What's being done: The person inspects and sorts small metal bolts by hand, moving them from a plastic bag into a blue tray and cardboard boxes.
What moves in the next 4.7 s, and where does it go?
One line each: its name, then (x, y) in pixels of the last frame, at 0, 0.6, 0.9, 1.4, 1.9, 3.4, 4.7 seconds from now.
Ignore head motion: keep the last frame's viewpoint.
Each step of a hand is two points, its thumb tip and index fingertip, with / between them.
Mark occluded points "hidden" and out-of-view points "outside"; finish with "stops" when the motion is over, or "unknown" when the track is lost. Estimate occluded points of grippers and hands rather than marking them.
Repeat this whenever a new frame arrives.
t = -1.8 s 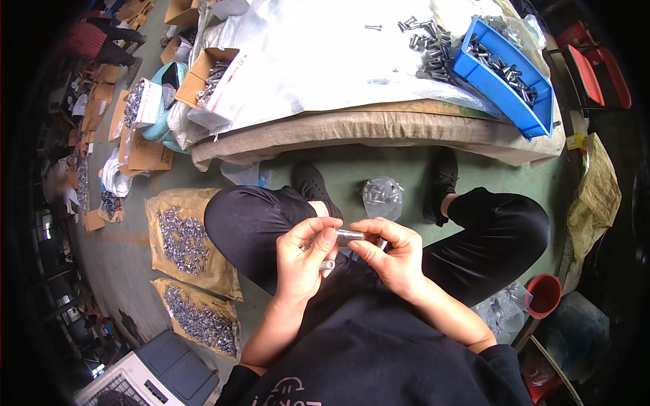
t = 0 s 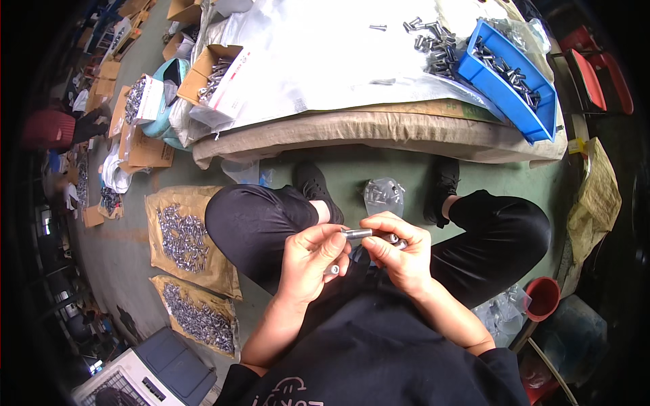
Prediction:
handful of metal bolts: (359, 235) (362, 234) (351, 253) (368, 241) (354, 236) (358, 235) (361, 237)
left hand: (337, 238)/(347, 230) (344, 241)/(344, 213) (319, 228)/(336, 195) (370, 250)/(359, 231) (342, 244)/(346, 225) (351, 240)/(350, 225) (345, 246)/(347, 225)
right hand: (366, 241)/(364, 222) (377, 236)/(370, 222) (373, 233)/(365, 239) (370, 219)/(363, 219) (372, 234)/(365, 222) (376, 233)/(369, 221) (363, 246)/(361, 226)

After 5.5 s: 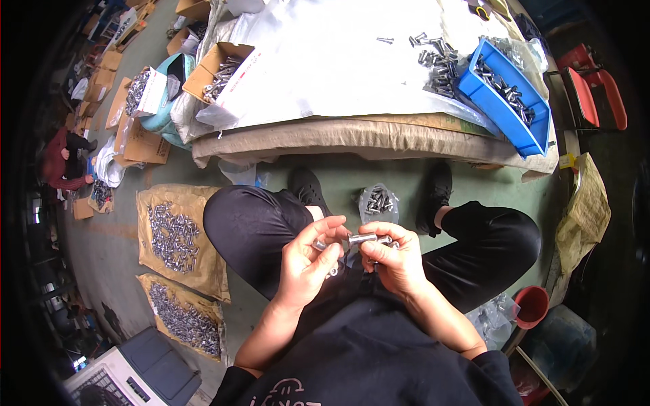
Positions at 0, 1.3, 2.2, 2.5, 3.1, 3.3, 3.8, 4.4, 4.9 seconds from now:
handful of metal bolts: (363, 240) (356, 243) (354, 243) (354, 243) (358, 241) (369, 250) (357, 254) (420, 228) (380, 213)
left hand: (343, 248)/(342, 225) (324, 237)/(332, 225) (340, 252)/(339, 228) (341, 252)/(340, 228) (335, 247)/(332, 223) (318, 240)/(339, 231) (349, 262)/(346, 233) (363, 224)/(350, 203) (363, 206)/(360, 201)
right hand: (366, 245)/(362, 230) (364, 247)/(363, 236) (360, 253)/(362, 234) (361, 252)/(361, 234) (370, 244)/(364, 230) (381, 239)/(372, 233) (355, 249)/(350, 242) (421, 214)/(414, 211) (375, 215)/(380, 213)

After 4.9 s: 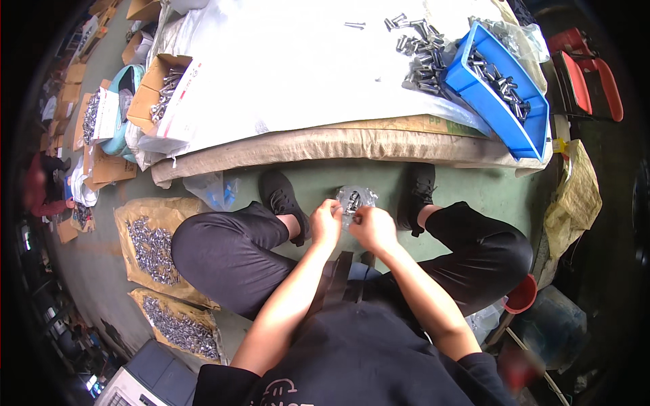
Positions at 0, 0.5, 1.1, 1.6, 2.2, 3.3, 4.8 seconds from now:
blue plastic tray: (497, 90) (497, 90) (497, 90) (502, 88) (507, 108) stops
handful of metal bolts: (427, 66) (427, 66) (427, 66) (417, 61) (411, 64) (413, 67) (363, 32)
left hand: (339, 210)/(336, 205) (335, 207)/(332, 199) (390, 62)/(397, 47) (427, 72)/(433, 51) (425, 71)/(427, 53) (422, 81)/(430, 64) (352, 12)/(365, 16)
right hand: (352, 222)/(358, 217) (366, 213)/(362, 202) (381, 221)/(380, 217) (493, 120)/(504, 104) (504, 143)/(507, 144) (499, 138)/(508, 121) (465, 159)/(469, 142)

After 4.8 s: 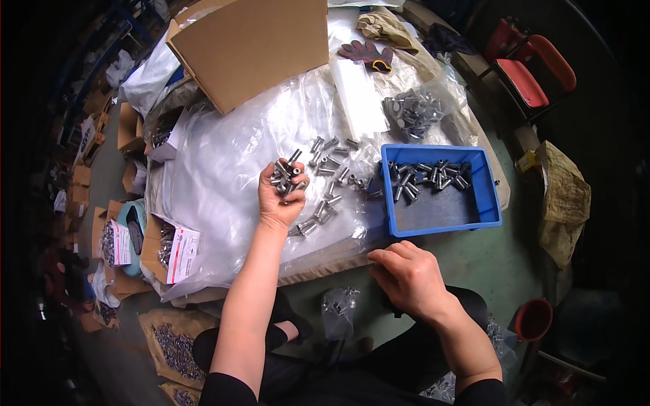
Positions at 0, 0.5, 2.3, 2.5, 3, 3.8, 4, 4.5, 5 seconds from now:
handful of metal bolts: (286, 177) (293, 241) (306, 388) (307, 391) (307, 387) (309, 387) (313, 390) (315, 383) (309, 364)
pair of metal bolts: hidden hidden (312, 378) (311, 386) (327, 380) (317, 381) (318, 375) (323, 361) (207, 240)
left hand: (272, 161)/(283, 161) (267, 206)/(291, 222) (297, 367)/(309, 357) (291, 366)/(313, 357) (296, 361)/(320, 357) (298, 362)/(319, 363) (303, 362)/(322, 368) (307, 357)/(325, 367) (299, 344)/(314, 348)
right hand: (380, 271)/(377, 258) (366, 268)/(364, 254) (316, 381)/(309, 373) (314, 384)/(308, 379) (324, 386)/(322, 374) (315, 381)/(318, 376) (315, 379)/(320, 374) (315, 369)/(314, 359) (201, 231)/(210, 237)

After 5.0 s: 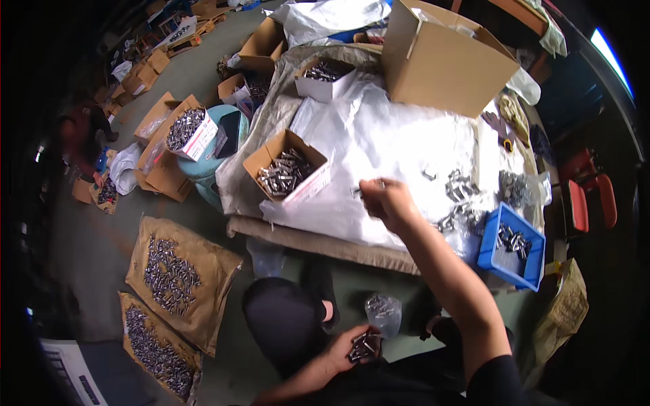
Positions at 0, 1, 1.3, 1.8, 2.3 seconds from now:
handful of metal bolts: (364, 347) (376, 331) (380, 352) (378, 360) (383, 357)
left hand: (363, 325)/(378, 333) (366, 299)/(382, 313) (370, 318)/(388, 335) (390, 343)/(389, 344) (382, 342)/(387, 346)
right hand: (364, 179)/(367, 190) (382, 328)/(382, 313) (381, 346)/(384, 332) (412, 345)/(412, 336) (384, 359)/(394, 345)

